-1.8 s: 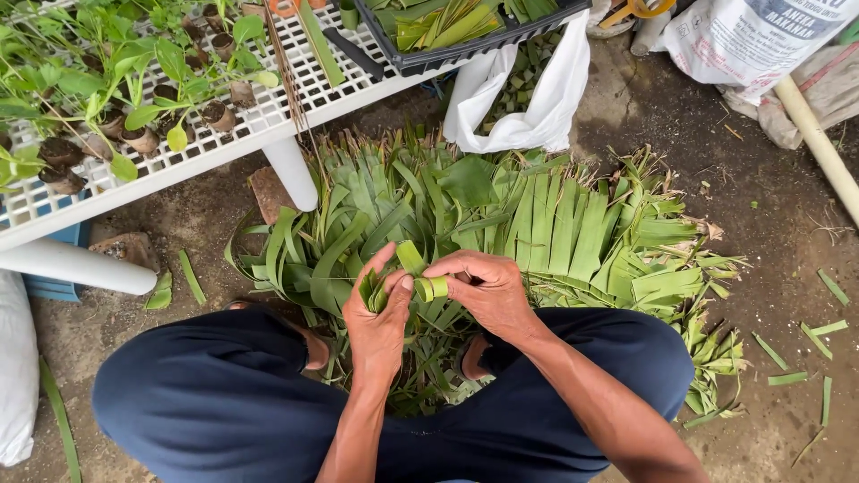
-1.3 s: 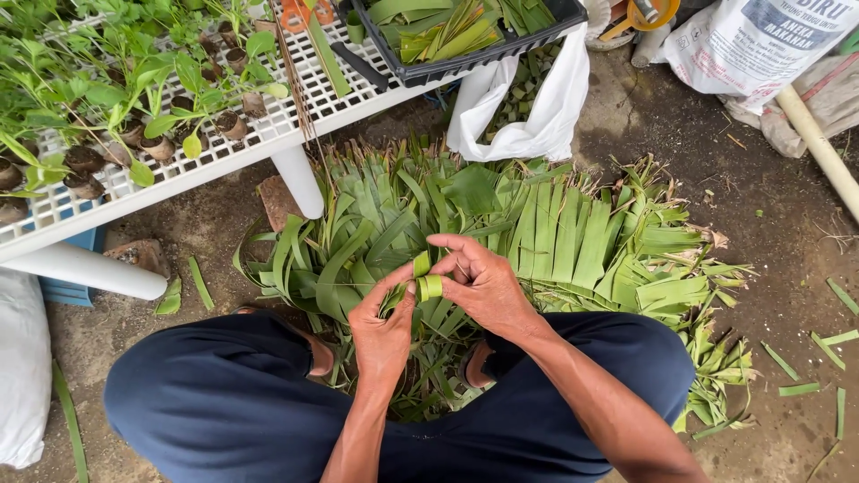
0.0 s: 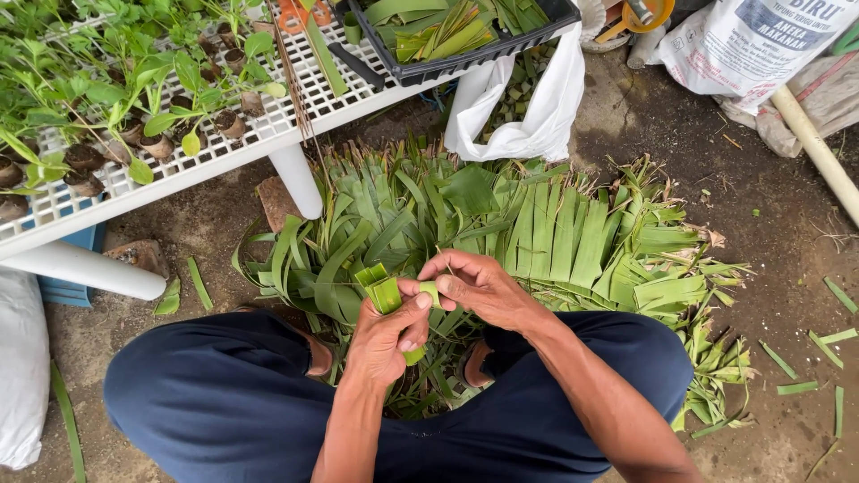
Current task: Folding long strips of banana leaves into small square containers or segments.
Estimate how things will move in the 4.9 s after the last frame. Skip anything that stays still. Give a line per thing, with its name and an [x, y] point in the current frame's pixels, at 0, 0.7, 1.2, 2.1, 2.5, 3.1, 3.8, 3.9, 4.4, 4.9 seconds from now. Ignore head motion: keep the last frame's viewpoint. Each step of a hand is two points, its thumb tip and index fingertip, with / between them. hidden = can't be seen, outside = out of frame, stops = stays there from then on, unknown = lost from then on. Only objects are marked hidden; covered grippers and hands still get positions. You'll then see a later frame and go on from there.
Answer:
bunch of banana leaf strips: [383, 293] [368, 294] [375, 295] [383, 299] [412, 307] [372, 303] [375, 297] [391, 296] [339, 270] [345, 211]
rolled banana leaf strip: [428, 293] [402, 271] [400, 263] [393, 261] [404, 260] [416, 285] [409, 277] [408, 269] [380, 243] [392, 185]
thin wooden pinning stick: [443, 262] [423, 271] [415, 270] [403, 270] [349, 280] hidden hidden hidden hidden hidden
left hand: [430, 299]/[433, 289] [406, 276]/[404, 259] [403, 277]/[400, 262] [395, 281]/[388, 258] [403, 284]/[405, 259] [412, 298]/[422, 287] [404, 292]/[414, 278] [412, 287]/[407, 275] [380, 259]/[374, 249] [392, 197]/[377, 185]
right hand: [436, 279]/[422, 282] [435, 272]/[419, 266] [425, 271]/[410, 263] [415, 273]/[398, 264] [419, 266]/[407, 259] [438, 279]/[421, 279] [435, 285]/[417, 279] [422, 283]/[427, 280] [413, 245]/[407, 245] [477, 160]/[463, 161]

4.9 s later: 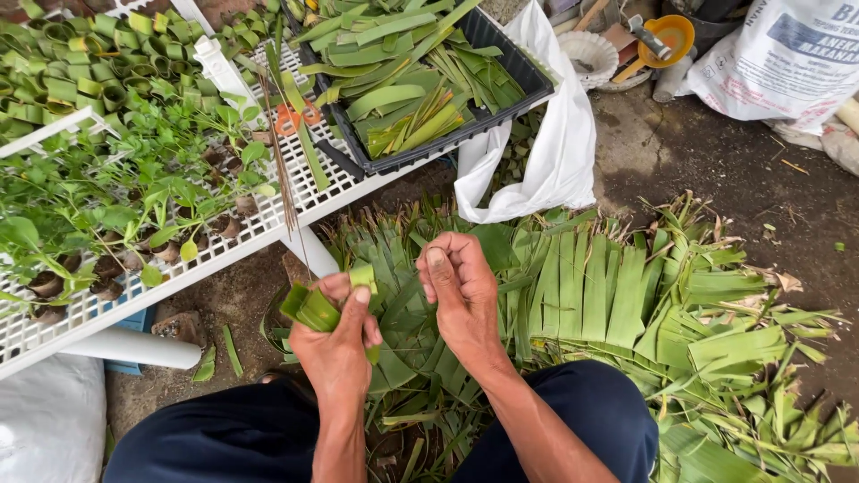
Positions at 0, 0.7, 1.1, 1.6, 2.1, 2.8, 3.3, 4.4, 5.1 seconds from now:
bunch of banana leaf strips: [314, 310] outside [285, 244] [377, 263] [342, 250] [375, 300] [392, 326] [386, 249] [370, 268]
rolled banana leaf strip: hidden hidden hidden [399, 247] [366, 252] [387, 280] [419, 331] [432, 290] [414, 277]
left hand: [363, 291]/[349, 280] outside [288, 236]/[304, 214] [402, 269]/[408, 269] [354, 240]/[381, 249] unknown
right hand: [434, 258]/[424, 256] [447, 256]/[439, 255] [420, 270]/[409, 259] [412, 263]/[427, 228] [397, 253]/[390, 232] [411, 282]/[413, 277] [423, 315]/[421, 309] [417, 290]/[412, 279] [419, 272]/[423, 251]

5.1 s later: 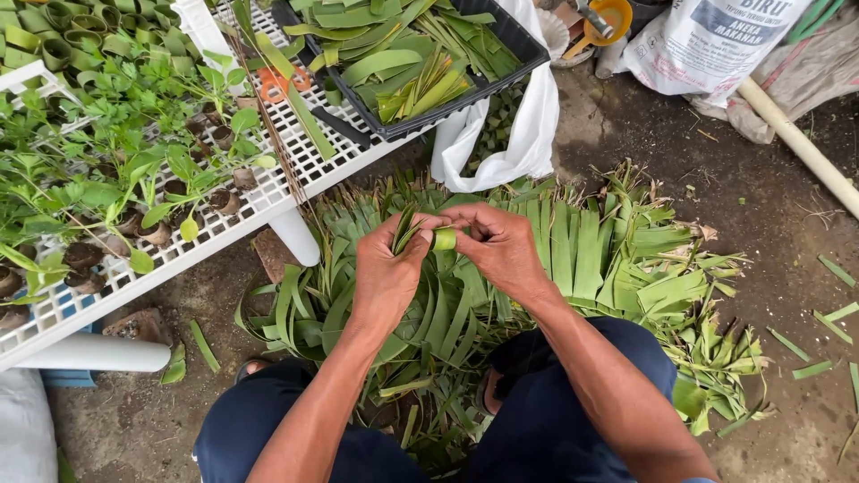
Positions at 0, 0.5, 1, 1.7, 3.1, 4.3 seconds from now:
rolled banana leaf strip: [444, 239] [440, 235] [442, 239] [449, 247] [431, 205] [427, 225]
left hand: [433, 230]/[440, 219] [447, 242]/[430, 221] [449, 244]/[440, 244] [443, 242]/[450, 242] [426, 226]/[425, 201] [417, 238]/[420, 226]
right hand: [445, 234]/[448, 214] [440, 231]/[437, 225] [438, 239]/[443, 229] [464, 228]/[437, 228] [446, 229]/[445, 213] [442, 234]/[440, 232]

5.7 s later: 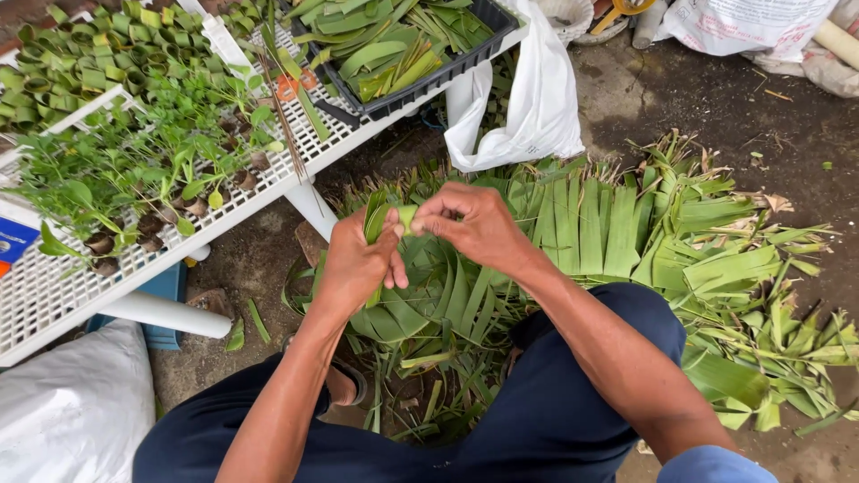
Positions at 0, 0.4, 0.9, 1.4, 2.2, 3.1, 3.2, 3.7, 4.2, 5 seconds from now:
bunch of banana leaf strips: [376, 225] [434, 256] [366, 262] [404, 333] [196, 197] [252, 194] [250, 195] [277, 176] [246, 202] [298, 249]
rolled banana leaf strip: [408, 219] [419, 230] [401, 256] [398, 300] hidden hidden hidden hidden hidden hidden
thin wooden pinning stick: hidden hidden hidden hidden [490, 286] [578, 174] [586, 163] [626, 113] hidden hidden
white plastic bag: [517, 114] [517, 114] [517, 114] [517, 114] [517, 114] [542, 89] [562, 86] [536, 97] [505, 120] [505, 120]
left hand: [395, 233]/[407, 233] [412, 256]/[419, 244] [402, 267]/[396, 267] [393, 328]/[401, 322] [226, 189]/[231, 184] [273, 197]/[286, 185] [273, 197]/[286, 186] [299, 176]/[312, 168] [266, 199]/[279, 192] [308, 257]/[314, 245]
right hand: [418, 219]/[415, 220] [441, 252]/[431, 244] [419, 263]/[411, 262] [418, 299]/[411, 301] [483, 215]/[475, 209] [545, 89]/[550, 73] [580, 50]/[608, 33] [523, 96]/[526, 83] [475, 279]/[484, 258] [515, 285]/[494, 276]

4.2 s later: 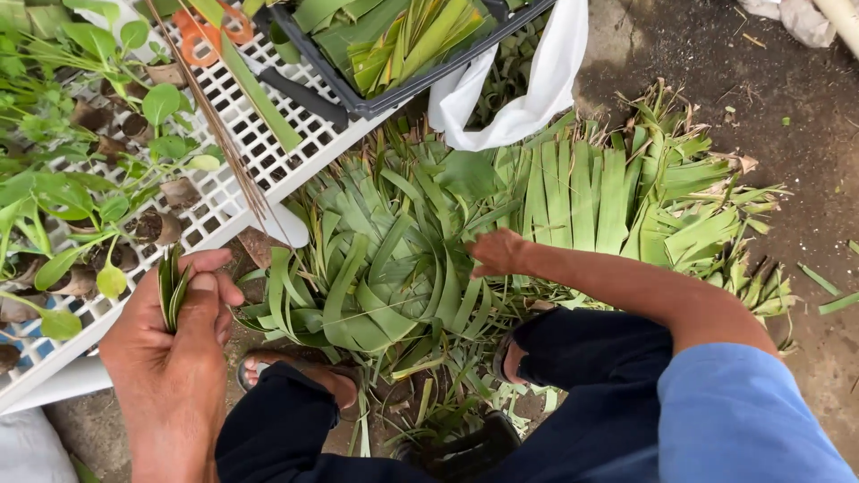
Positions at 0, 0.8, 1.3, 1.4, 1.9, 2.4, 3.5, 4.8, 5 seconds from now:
bunch of banana leaf strips: [172, 288] [264, 316] [266, 312] [275, 308] [270, 309] [247, 275] hidden [377, 305] [382, 262]
thin wooden pinning stick: hidden hidden [557, 262] [559, 263] [548, 262] hidden hidden [479, 213] [468, 226]
large pile of banana leaves: [507, 228] [508, 226] [513, 265] stops
left hand: [208, 276]/[228, 257] [283, 328]/[287, 303] [285, 306]/[302, 315] [293, 308]/[303, 281] [284, 320]/[282, 281] [264, 308]/[297, 269] [395, 348]/[402, 365] [403, 272]/[404, 249] [431, 257]/[423, 239]
right hand: [472, 279]/[478, 249] [502, 266]/[477, 256] [511, 336]/[496, 311] [510, 337]/[496, 311] [481, 322]/[469, 306] [487, 309]/[465, 302] [479, 344]/[482, 337] [452, 214]/[434, 186] [437, 248]/[422, 215]

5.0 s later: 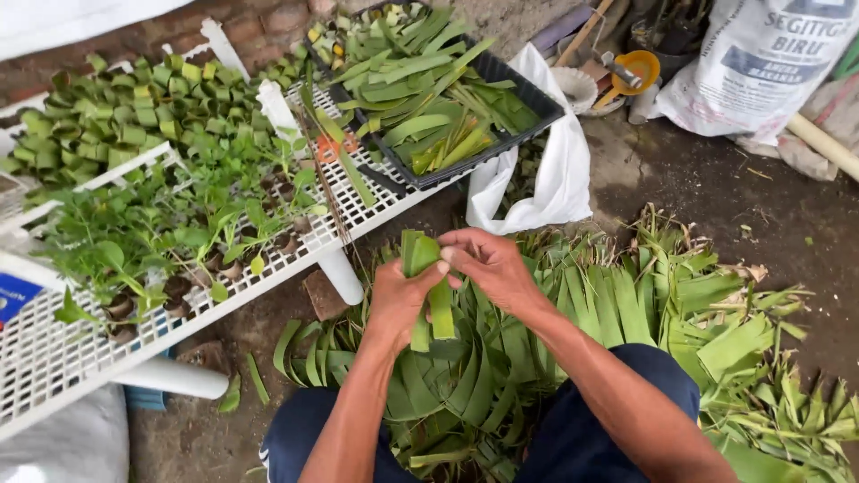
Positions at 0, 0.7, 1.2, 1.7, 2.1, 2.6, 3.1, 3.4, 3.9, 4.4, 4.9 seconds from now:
bunch of banana leaf strips: [416, 268] [401, 282] [419, 298] [417, 283] [418, 289] [418, 290] [391, 277] [396, 282] [404, 284] [426, 290] [452, 299]
rolled banana leaf strip: [438, 288] [424, 309] [458, 301] [459, 286] [458, 282] [453, 285] [433, 271] [437, 274] [438, 271] [444, 269] [448, 268]
thin wooden pinning stick: [474, 248] [487, 274] [495, 272] [502, 271] hidden hidden hidden hidden hidden hidden hidden
left hand: [447, 263]/[445, 260] [417, 281]/[431, 284] [454, 305]/[447, 305] [445, 277]/[417, 234] [442, 293]/[449, 272] [457, 292]/[441, 280] [431, 271]/[427, 264] [438, 277]/[430, 266] [442, 275]/[431, 262] [441, 285]/[436, 269] [440, 294]/[455, 278]
right hand: [452, 260]/[445, 240] [458, 280]/[452, 259] [473, 267]/[464, 258] [468, 285]/[466, 260] [461, 283]/[465, 275] [460, 279]/[457, 274] [473, 261]/[448, 255] [471, 260]/[448, 257] [456, 288]/[451, 269] stops

